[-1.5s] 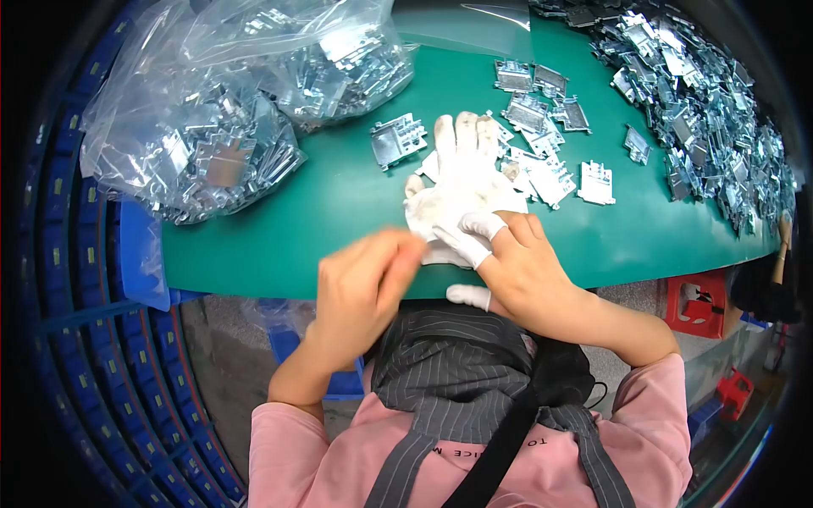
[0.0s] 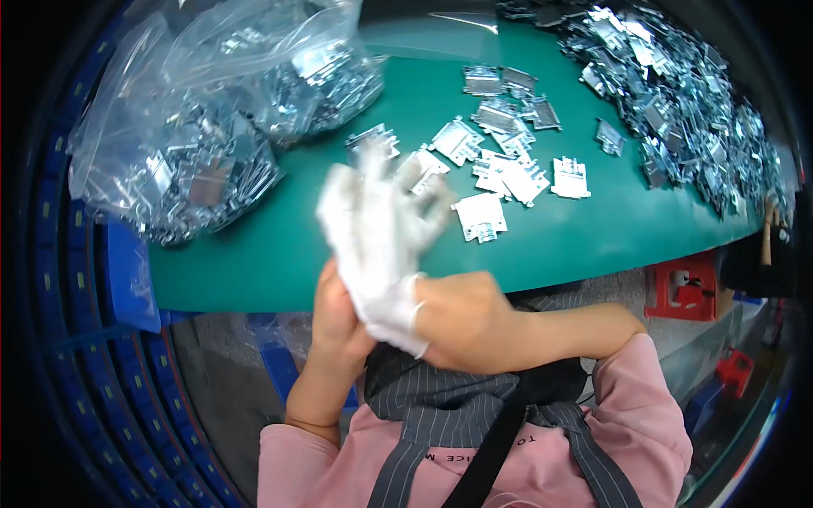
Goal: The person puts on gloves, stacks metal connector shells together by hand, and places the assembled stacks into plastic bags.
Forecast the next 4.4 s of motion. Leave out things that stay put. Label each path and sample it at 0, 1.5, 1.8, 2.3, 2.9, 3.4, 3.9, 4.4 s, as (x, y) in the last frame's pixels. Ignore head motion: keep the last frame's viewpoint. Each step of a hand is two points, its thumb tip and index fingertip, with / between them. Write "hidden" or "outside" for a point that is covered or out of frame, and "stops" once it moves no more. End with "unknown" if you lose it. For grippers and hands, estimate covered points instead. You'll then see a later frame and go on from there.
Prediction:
metal connector shell: (570, 178) (570, 178) (570, 177) (491, 195) (450, 212) (444, 218) hidden hidden
metal connector shell: (523, 180) (523, 180) (523, 180) (523, 180) (554, 175) (538, 184) hidden hidden
metal connector shell: (493, 174) (493, 174) (493, 174) (493, 174) (493, 174) (493, 174) (525, 173) hidden
left hand: (354, 245)/(374, 220) (527, 424)/(554, 438) (467, 237)/(490, 275) (399, 161)/(452, 185) (379, 146)/(483, 172) (408, 156)/(478, 175) (389, 157)/(463, 165) (390, 155)/(458, 166)
right hand: (392, 329)/(380, 310) (408, 315)/(397, 312) (579, 186)/(600, 151) (504, 221)/(504, 158) (549, 188)/(571, 145) (516, 229)/(519, 134) (509, 172)/(527, 120) (462, 196)/(444, 125)

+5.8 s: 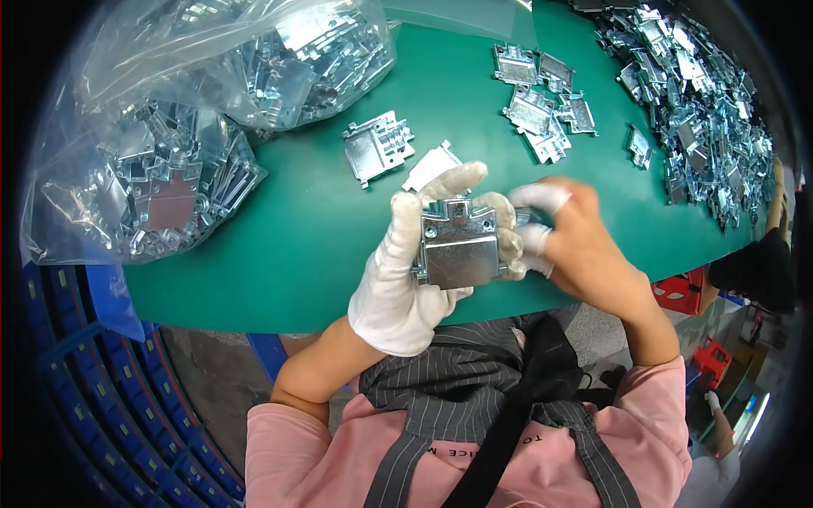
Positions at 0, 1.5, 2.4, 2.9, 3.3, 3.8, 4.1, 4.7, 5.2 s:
stack of metal shells: (459, 246) (321, 182) (499, 266) (493, 252) (498, 274) (497, 275) (495, 275) (525, 307) (503, 300)
metal connector shell: (525, 222) (564, 217) hidden hidden hidden hidden hidden hidden hidden
metal connector shell: (577, 114) (577, 114) (587, 152) (605, 252) hidden hidden hidden hidden hidden
metal connector shell: (377, 147) (381, 141) (417, 150) stops
left hand: (380, 190)/(471, 169) (289, 145)/(324, 132) (444, 215)/(516, 194) (437, 223)/(493, 186) (444, 241)/(496, 189) (444, 252)/(492, 189) (444, 247)/(495, 194) (490, 306)/(529, 226) (559, 366)/(623, 306)
right hand: (528, 256)/(519, 239) (563, 259)/(554, 167) (591, 149)/(597, 119) (597, 326)/(602, 178) (562, 352)/(600, 157) (514, 331)/(541, 198) (516, 328)/(535, 209) (488, 336)/(495, 259) (555, 403)/(518, 220)

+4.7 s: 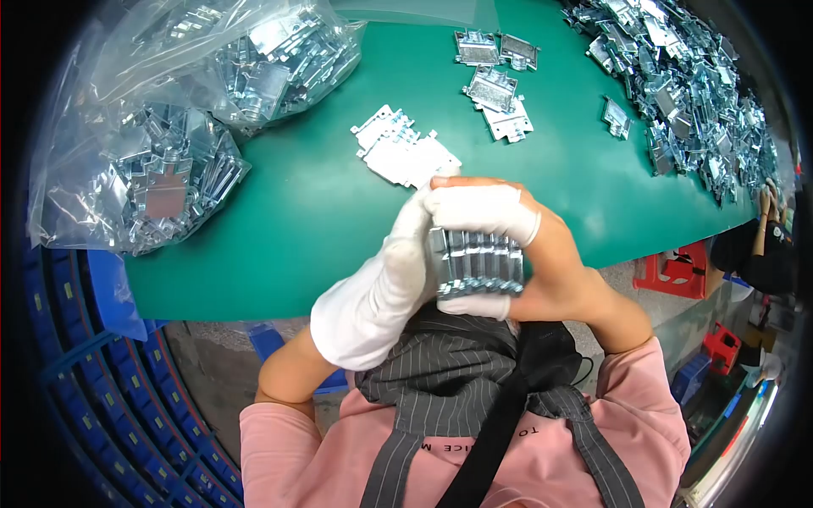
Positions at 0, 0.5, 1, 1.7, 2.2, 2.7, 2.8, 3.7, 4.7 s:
clear plastic bag of metal shells: (269, 61) (269, 61) (269, 61) (256, 42) (283, 30) (286, 51) (269, 30) (267, 23) (271, 48)
stack of metal shells: (478, 262) (456, 256) (435, 251) outside hidden hidden hidden hidden hidden
metal connector shell: (429, 160) (429, 160) (429, 160) (429, 160) (429, 160) (429, 160) (429, 160) (475, 196) hidden
left hand: (406, 235)/(483, 186) (523, 325)/(570, 241) (491, 319)/(418, 162) (101, 98)/(102, 80) (143, 73)/(145, 39) (93, 59)/(97, 54) unknown
right hand: (454, 302)/(441, 214) (521, 366)/(467, 178) (461, 365)/(498, 161) unknown

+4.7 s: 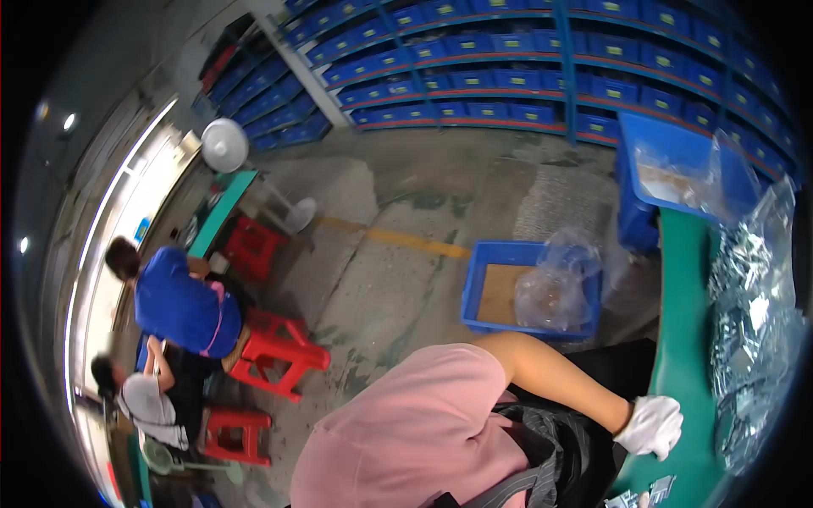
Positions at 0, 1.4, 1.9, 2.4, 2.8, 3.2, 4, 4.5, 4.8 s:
metal connector shell: hidden outside outside (652, 505) (670, 491) hidden hidden hidden hidden
left hand: (650, 453)/(651, 451) outside outside (691, 492)/outside (702, 475)/(684, 501) (689, 490)/outside (691, 480)/(673, 502) (693, 470)/(674, 499) (692, 476)/(675, 499)

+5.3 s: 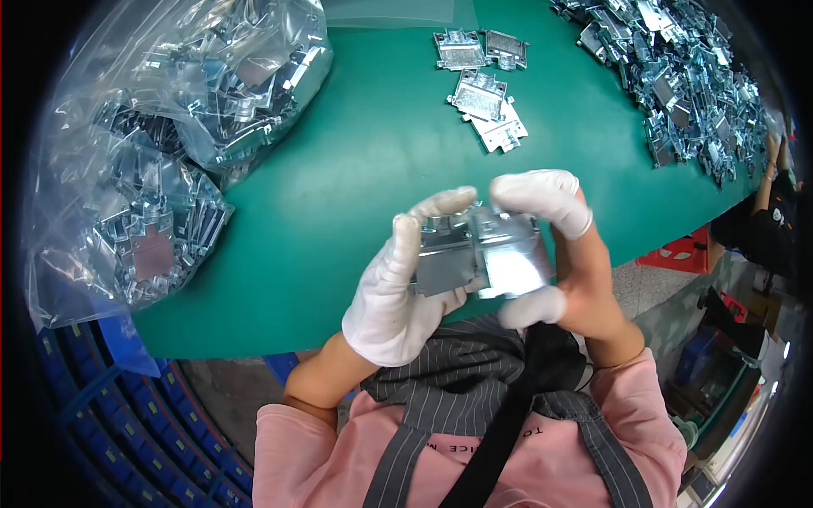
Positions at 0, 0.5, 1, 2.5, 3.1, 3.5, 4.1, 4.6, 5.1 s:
stack of metal shells: (443, 257) (424, 251) (418, 250) (401, 246) (438, 254) (426, 261) (406, 255) (410, 261) (410, 268)
metal connector shell: (493, 201) (508, 190) (506, 183) hidden hidden hidden hidden hidden hidden
metal connector shell: (479, 95) (479, 95) (479, 95) (540, 146) (465, 248) hidden hidden hidden hidden
metal connector shell: (499, 128) (499, 128) (499, 128) (499, 128) (527, 187) (542, 225) (502, 238) hidden hidden
metal connector shell: (460, 50) (460, 50) (460, 50) (460, 50) (460, 50) (460, 50) (460, 50) (460, 50) (494, 147)
metal connector shell: (504, 50) (504, 50) (504, 50) (504, 50) (504, 50) (504, 50) (504, 50) (521, 93) (534, 138)
left hand: (377, 204)/(462, 191) (351, 217)/(429, 174) (350, 214)/(431, 176) (326, 218)/(400, 168) (377, 229)/(441, 194) (340, 231)/(430, 177) (315, 230)/(399, 175) (323, 254)/(393, 183) (313, 258)/(402, 175)
right hand: (492, 312)/(502, 185) (509, 238)/(539, 162) (524, 200)/(515, 139) (548, 150)/(541, 114) (469, 329)/(454, 187) (520, 256)/(534, 184) (516, 296)/(505, 173) (439, 110)/(426, 48) (505, 157)/(488, 101)

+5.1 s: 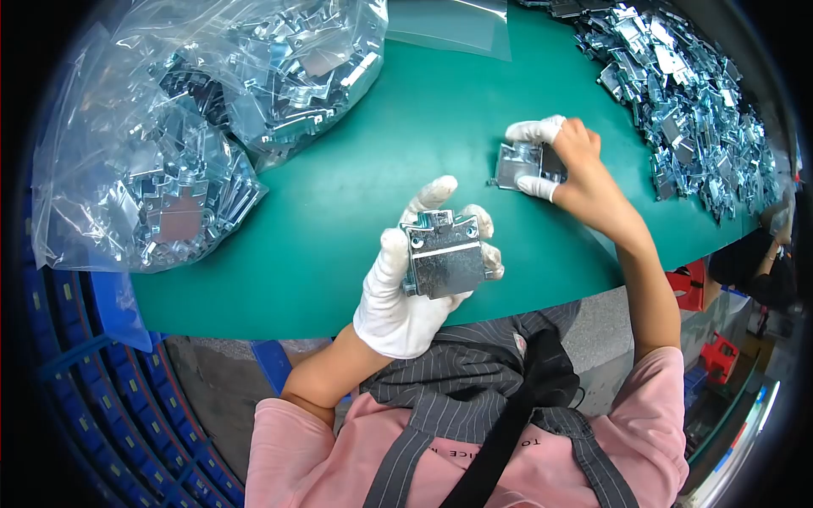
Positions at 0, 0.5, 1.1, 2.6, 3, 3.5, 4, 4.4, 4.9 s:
stack of metal shells: (446, 257) (423, 247) (446, 265) hidden (474, 301) (484, 316) (528, 291) (500, 304) (522, 325)
metal connector shell: (518, 166) (509, 235) hidden hidden hidden hidden hidden hidden hidden
left hand: (362, 235)/(444, 177) (339, 233)/(417, 171) (378, 233)/(447, 186) (424, 262)/(444, 219) (461, 246)/(490, 203) (492, 260)/(493, 212) (499, 242)/(521, 231) (537, 319)/(502, 216) (528, 326)/(546, 296)
right hand: (527, 176)/(518, 124) (523, 296)/(497, 190) (474, 333)/(477, 182) (494, 292)/(493, 220) (476, 299)/(465, 224) (484, 316)/(483, 252) (497, 331)/(512, 237) (488, 354)/(492, 258) (495, 361)/(478, 242)

